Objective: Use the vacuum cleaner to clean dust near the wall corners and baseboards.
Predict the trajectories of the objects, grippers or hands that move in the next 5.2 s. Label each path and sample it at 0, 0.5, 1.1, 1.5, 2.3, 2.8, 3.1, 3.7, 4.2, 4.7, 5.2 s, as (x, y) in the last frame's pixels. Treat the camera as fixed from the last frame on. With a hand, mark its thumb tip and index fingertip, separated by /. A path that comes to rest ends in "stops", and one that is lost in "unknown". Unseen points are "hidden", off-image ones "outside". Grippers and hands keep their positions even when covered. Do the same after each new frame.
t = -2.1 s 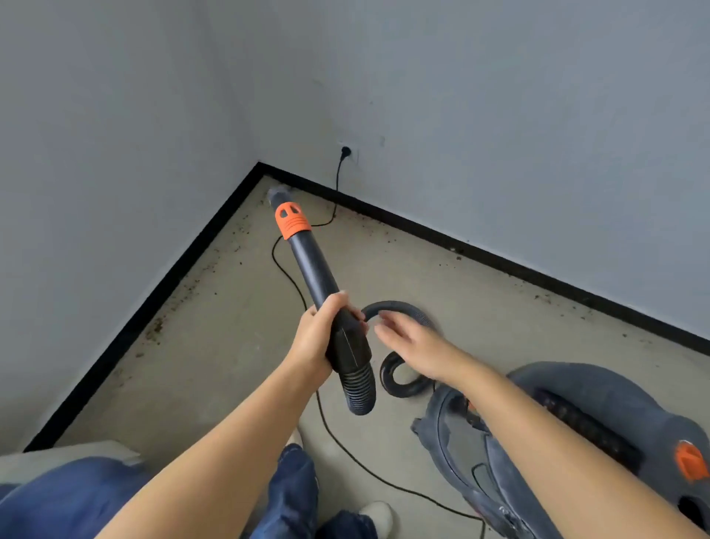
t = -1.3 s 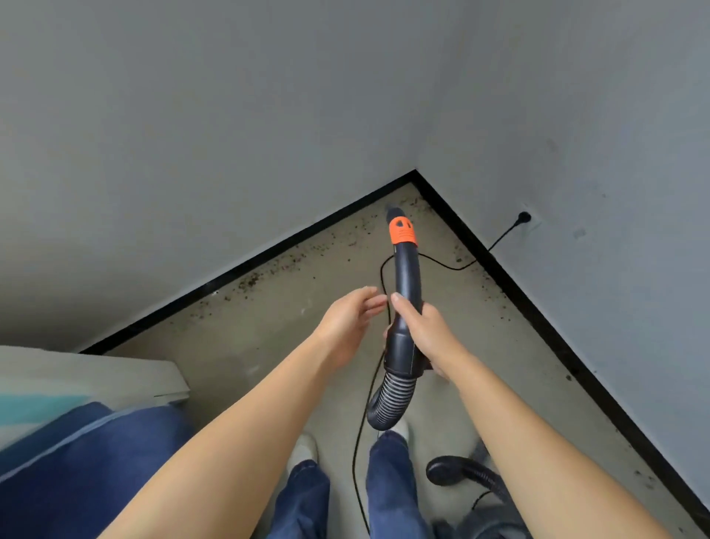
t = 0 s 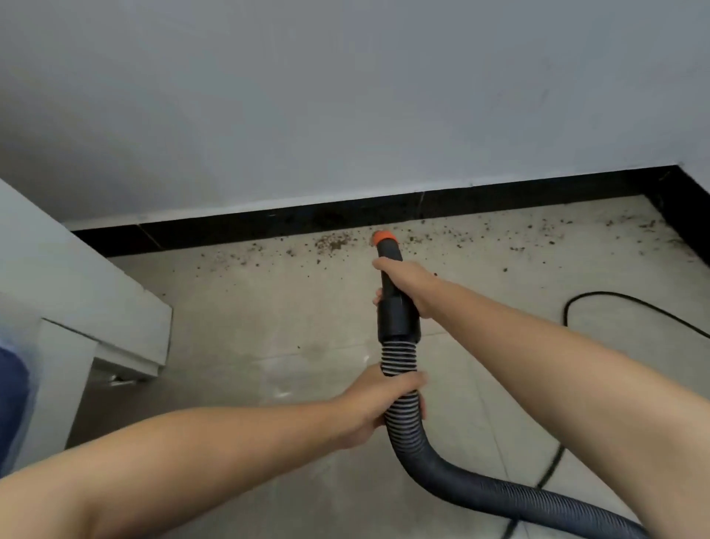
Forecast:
black vacuum hose with orange-collared nozzle: (398, 319) (355, 374) (337, 375) (322, 351) (294, 341) (291, 321) (295, 334) (276, 363) (263, 344) (242, 332) (271, 327)
left hand: (426, 379)/(419, 383) (379, 426)/(371, 432) (366, 417)/(361, 426) (348, 387)/(345, 395) (320, 368)/(319, 376) (315, 347)/(312, 356) (321, 359)/(322, 367) (317, 373)/(326, 383) (298, 355)/(302, 365) (275, 344)/(283, 351) (295, 346)/(299, 357)
right hand: (371, 266)/(381, 276) (334, 309)/(341, 323) (308, 305)/(316, 324) (295, 288)/(304, 305) (263, 283)/(274, 299) (261, 266)/(274, 284) (256, 282)/(270, 297) (212, 320)/(233, 332) (211, 296)/(229, 308) (194, 287)/(212, 297) (241, 274)/(254, 287)

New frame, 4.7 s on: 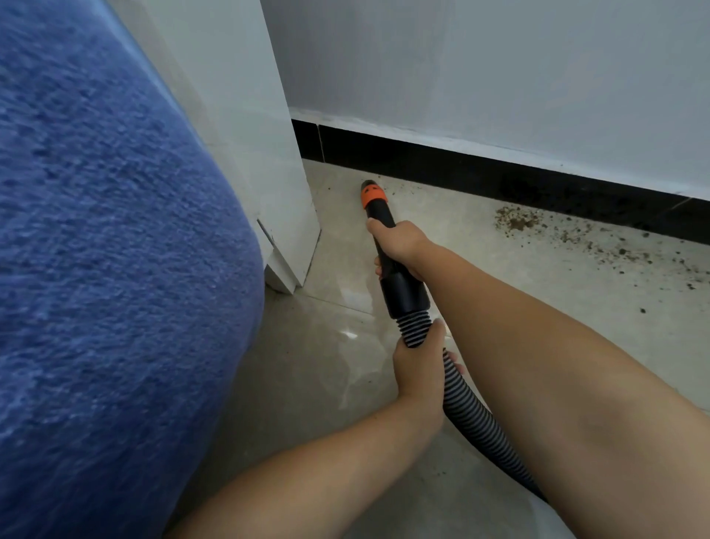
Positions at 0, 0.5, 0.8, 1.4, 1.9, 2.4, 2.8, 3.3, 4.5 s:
black vacuum hose with orange-collared nozzle: (404, 293) (438, 301) (412, 279) (480, 341) (515, 370) (574, 362) (544, 365) (555, 346) (637, 352)
left hand: (442, 324)/(444, 335) (468, 338)/(464, 351) (453, 312)/(450, 326) (511, 386)/(504, 399) (539, 429)/(529, 436) (603, 417)/(587, 420) (576, 416)/(566, 423) (578, 398)/(568, 403) (663, 412)/(646, 417)
right hand: (367, 222)/(378, 239) (422, 226)/(426, 245) (381, 211)/(392, 226) (459, 255)/(461, 278) (519, 277)/(511, 302) (570, 274)/(560, 295) (524, 275)/(524, 296) (552, 260)/(545, 282) (641, 270)/(634, 294)

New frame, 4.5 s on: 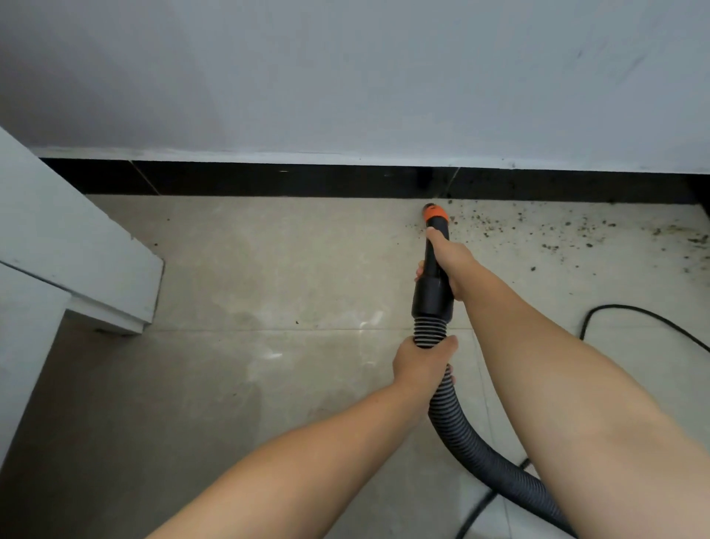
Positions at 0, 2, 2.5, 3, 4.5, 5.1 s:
black vacuum hose with orange-collared nozzle: (433, 298) (349, 351) (413, 370) (443, 378) (366, 327) (395, 322)
right hand: (424, 233)/(426, 253) (278, 296)/(294, 320) (335, 313)/(349, 337) (387, 302)/(396, 328) (420, 274)/(396, 291) (456, 278)/(430, 293)

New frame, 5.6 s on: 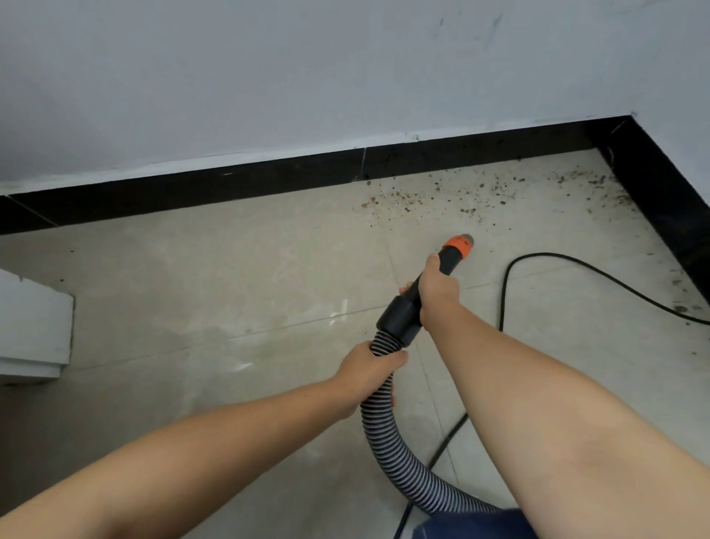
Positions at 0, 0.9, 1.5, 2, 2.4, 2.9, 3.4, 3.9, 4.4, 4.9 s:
black vacuum hose with orange-collared nozzle: (401, 319) (475, 300) (469, 268) (449, 253) (442, 253) (476, 286) (472, 300) (442, 277) (438, 287) (483, 344)
left hand: (403, 355)/(396, 363) (516, 334)/(499, 343) (508, 295)/(489, 302) (483, 279)/(469, 289) (478, 278)/(467, 288) (514, 317)/(506, 322) (520, 331)/(506, 335) (481, 306)/(470, 312) (477, 314)/(467, 318) (506, 383)/(491, 384)
right hand: (432, 257)/(422, 279) (444, 232)/(446, 257) (435, 206)/(439, 231) (420, 193)/(422, 217) (406, 194)/(411, 217) (427, 224)/(432, 250) (419, 235)/(425, 262) (401, 216)/(407, 240) (390, 224)/(398, 247) (478, 264)/(474, 287)

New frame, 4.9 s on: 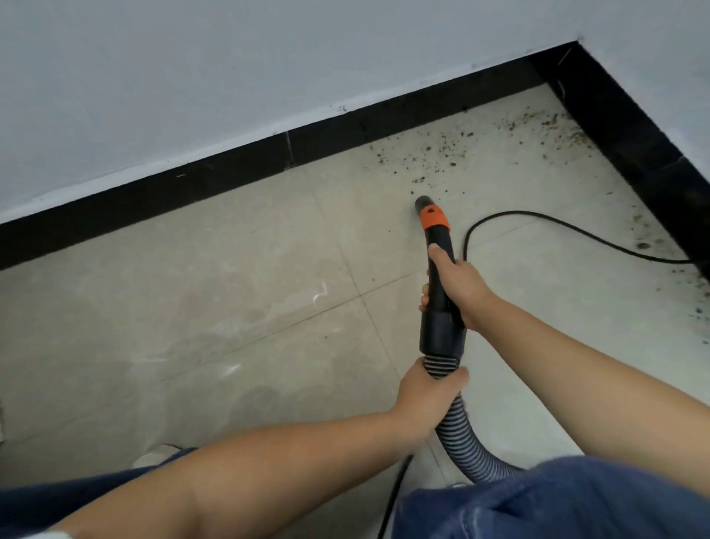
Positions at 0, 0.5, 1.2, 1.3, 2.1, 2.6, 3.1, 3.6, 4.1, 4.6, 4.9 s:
black vacuum hose with orange-collared nozzle: (443, 333) (454, 355) (458, 329) (453, 325) (444, 289) (430, 287) (429, 275) (425, 261) (416, 238) (409, 247) (453, 280)
left hand: (470, 374)/(458, 373) (471, 394)/(461, 390) (487, 370)/(476, 369) (482, 363)/(471, 365) (468, 326)/(460, 331) (463, 320)/(454, 328) (460, 307)/(452, 312) (455, 292)/(447, 299) (440, 270)/(432, 277) (436, 281)/(430, 287) (477, 320)/(467, 326)
right hand: (426, 247)/(427, 272) (456, 268)/(453, 290) (439, 244)/(439, 268) (438, 240)/(437, 265) (419, 212)/(421, 238) (399, 211)/(403, 235) (396, 200)/(401, 226) (398, 189)/(401, 215) (394, 169)/(398, 193) (379, 177)/(384, 201) (436, 205)/(438, 231)

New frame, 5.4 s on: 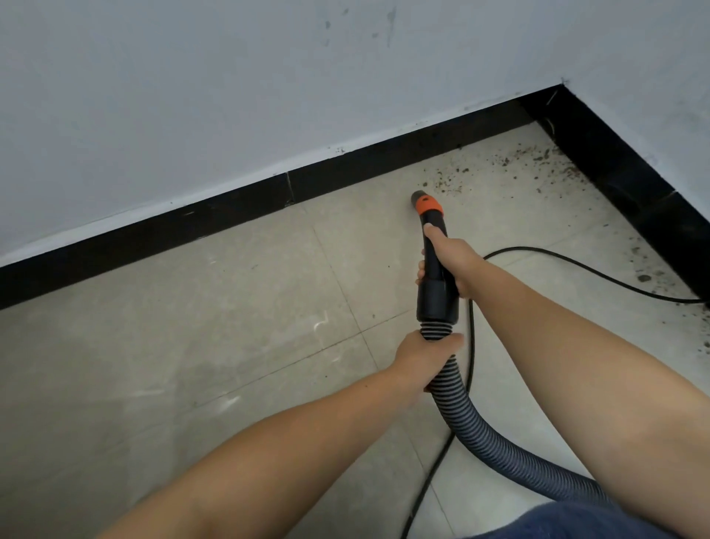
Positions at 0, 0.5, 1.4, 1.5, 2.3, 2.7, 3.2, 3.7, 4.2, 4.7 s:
black vacuum hose with orange-collared nozzle: (437, 301) (453, 294) (489, 270) (498, 263) (469, 266) (469, 250) (463, 242) (485, 213) (463, 248) (487, 277)
left hand: (466, 338)/(455, 345) (468, 330)/(459, 338) (523, 312)/(502, 322) (532, 303)/(510, 311) (497, 301)/(489, 307) (488, 282)/(484, 288) (482, 270)/(478, 278) (500, 237)/(491, 247) (478, 277)/(474, 283) (493, 309)/(490, 314)
right hand: (420, 228)/(421, 253) (455, 224)/(451, 248) (477, 199)/(473, 225) (489, 193)/(482, 220) (451, 193)/(448, 217) (462, 181)/(457, 205) (457, 173)/(452, 197) (490, 151)/(481, 175) (462, 179)/(456, 200) (507, 210)/(497, 231)

